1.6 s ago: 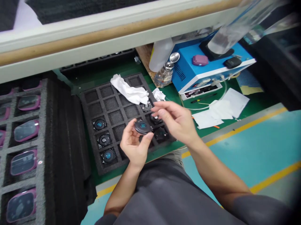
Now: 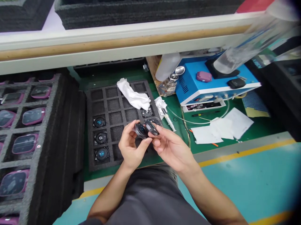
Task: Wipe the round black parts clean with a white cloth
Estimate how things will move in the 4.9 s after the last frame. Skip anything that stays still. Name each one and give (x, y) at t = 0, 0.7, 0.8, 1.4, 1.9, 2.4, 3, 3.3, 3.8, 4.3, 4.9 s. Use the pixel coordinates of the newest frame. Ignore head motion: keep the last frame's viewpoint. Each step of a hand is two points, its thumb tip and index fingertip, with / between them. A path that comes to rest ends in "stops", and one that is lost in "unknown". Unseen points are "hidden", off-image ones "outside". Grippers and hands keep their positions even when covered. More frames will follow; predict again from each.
round black watch body: (151, 128) (147, 128) (147, 128) (145, 129) (144, 131) (143, 131) (142, 131) (142, 132) (143, 132) (141, 131) (141, 130)
right hand: (157, 126)/(152, 127) (153, 127)/(147, 124) (152, 128)/(147, 125) (151, 128)/(146, 127) (150, 131)/(148, 130) (150, 131)/(147, 129) (149, 131)/(147, 128) (149, 131)/(146, 129) (148, 130)/(146, 132) (159, 125)/(159, 116) (155, 126)/(155, 119)

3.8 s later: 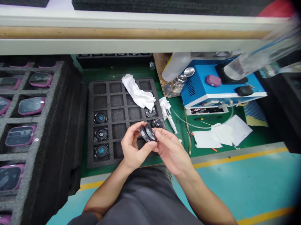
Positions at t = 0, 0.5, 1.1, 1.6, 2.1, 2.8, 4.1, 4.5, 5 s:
round black watch body: (158, 124) (158, 124) (159, 124) (166, 127) (160, 134) (159, 135) (157, 136) (156, 135) (155, 134)
right hand: (155, 131)/(151, 132) (164, 125)/(164, 116) (159, 126)/(160, 119) (168, 126)/(164, 117) (165, 131)/(157, 119) (162, 131)/(158, 125) (158, 133)/(155, 127) stops

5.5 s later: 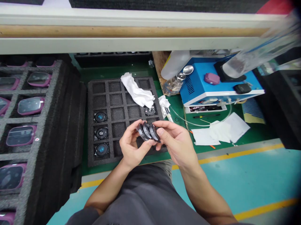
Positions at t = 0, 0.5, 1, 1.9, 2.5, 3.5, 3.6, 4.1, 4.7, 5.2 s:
round black watch body: (154, 132) (156, 133) (157, 134) (166, 132) (161, 139) stops
left hand: (154, 141)/(142, 122) (155, 142)/(143, 123) (155, 142)/(143, 123) (156, 142)/(143, 122) (155, 142)/(144, 123) (154, 142)/(144, 122) (154, 142)/(144, 122) (153, 141)/(145, 122) (145, 136)/(149, 125) (150, 139)/(148, 124)
right hand: (156, 129)/(153, 125) (157, 131)/(154, 125) (158, 131)/(155, 125) (169, 127)/(165, 123) (160, 138)/(158, 131) (161, 139)/(159, 132) (161, 139)/(160, 132) (163, 137)/(163, 129) (150, 143)/(149, 124) (152, 144)/(151, 125)

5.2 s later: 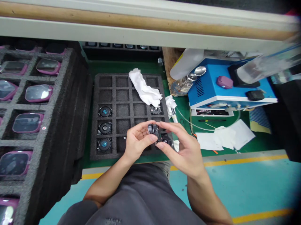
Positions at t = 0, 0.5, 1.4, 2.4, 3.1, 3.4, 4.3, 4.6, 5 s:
round black watch body: (151, 131) (152, 131) (151, 132) (151, 130) (144, 125) (144, 125) (148, 126) stops
round black watch body: (157, 133) (158, 133) (160, 132) (156, 131) (149, 124) (149, 125) (153, 125) (153, 126) (155, 127)
round black watch body: (156, 109) (156, 109) (156, 109) (156, 109) (156, 109) (165, 112) (168, 120) (171, 119) (173, 128)
left hand: (157, 138)/(155, 122) (155, 135)/(157, 124) (145, 135)/(159, 126) (157, 134)/(157, 123) (150, 126)/(147, 116) (149, 128)/(148, 117) (151, 129)/(152, 117) (151, 129)/(152, 117) (154, 131)/(155, 120)
right hand: (157, 143)/(159, 123) (157, 141)/(159, 123) (161, 141)/(163, 123) (162, 132)/(163, 114) (156, 110)/(156, 109) (168, 111)/(168, 106) (173, 118)/(166, 108) (177, 114)/(167, 112) (168, 140)/(165, 120)

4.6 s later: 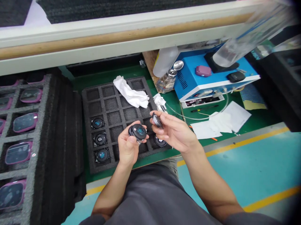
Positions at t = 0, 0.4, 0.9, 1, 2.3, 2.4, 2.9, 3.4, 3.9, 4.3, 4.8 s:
round black watch body: (135, 133) (137, 133) (138, 134) (138, 135) (141, 134) (141, 134) (141, 134) (140, 136) (139, 135) (139, 133) (140, 132)
round black watch body: (139, 131) (142, 133) (143, 135) (144, 135) (145, 135) (146, 135) (146, 135) (144, 136) (144, 135) (144, 134) (144, 133)
round black watch body: (157, 121) (158, 129) (155, 133) (155, 134) (149, 135) (149, 135) (150, 135) (149, 135) (148, 134) (149, 133) (151, 132)
left hand: (135, 136)/(139, 123) (138, 138)/(142, 124) (141, 141)/(143, 125) (142, 141)/(143, 125) (144, 138)/(146, 128) (144, 138)/(146, 128) (141, 141)/(147, 128) (136, 144)/(148, 130) (136, 140)/(148, 132) (136, 138)/(147, 131) (136, 136)/(148, 130)
right hand: (160, 115)/(152, 114) (155, 142)/(150, 124) (153, 143)/(149, 127) (152, 144)/(148, 128) (149, 145)/(143, 127) (150, 146)/(143, 128) (151, 146)/(144, 128) (150, 148)/(144, 129) (149, 146)/(143, 128) (148, 145)/(143, 127) (148, 144)/(143, 122)

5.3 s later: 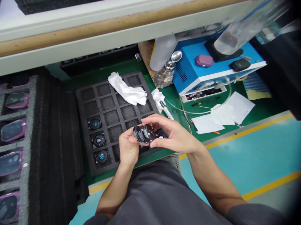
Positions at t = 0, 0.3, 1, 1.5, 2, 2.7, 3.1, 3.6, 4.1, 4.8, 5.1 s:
round black watch body: (161, 135) (161, 135) (161, 135) (161, 135) (161, 135) (163, 137) (162, 127) (152, 130) (150, 131) stops
round black watch body: (149, 133) (149, 132) (152, 132) (153, 112) (144, 113) stops
left hand: (134, 139)/(147, 129) (134, 139)/(146, 129) (138, 137)/(148, 128) (134, 137)/(144, 125) (135, 136)/(143, 124) (136, 138)/(143, 126) (137, 138)/(143, 125) (135, 140)/(143, 127) stops
right hand: (148, 146)/(142, 123) (148, 145)/(141, 123) (150, 143)/(145, 122) (152, 121)/(148, 103) (159, 130)/(160, 117) (163, 132)/(162, 126) (166, 121)/(164, 127) (156, 124)/(152, 129) (155, 124)/(149, 128) (154, 125)/(149, 130) (153, 126)/(148, 128)

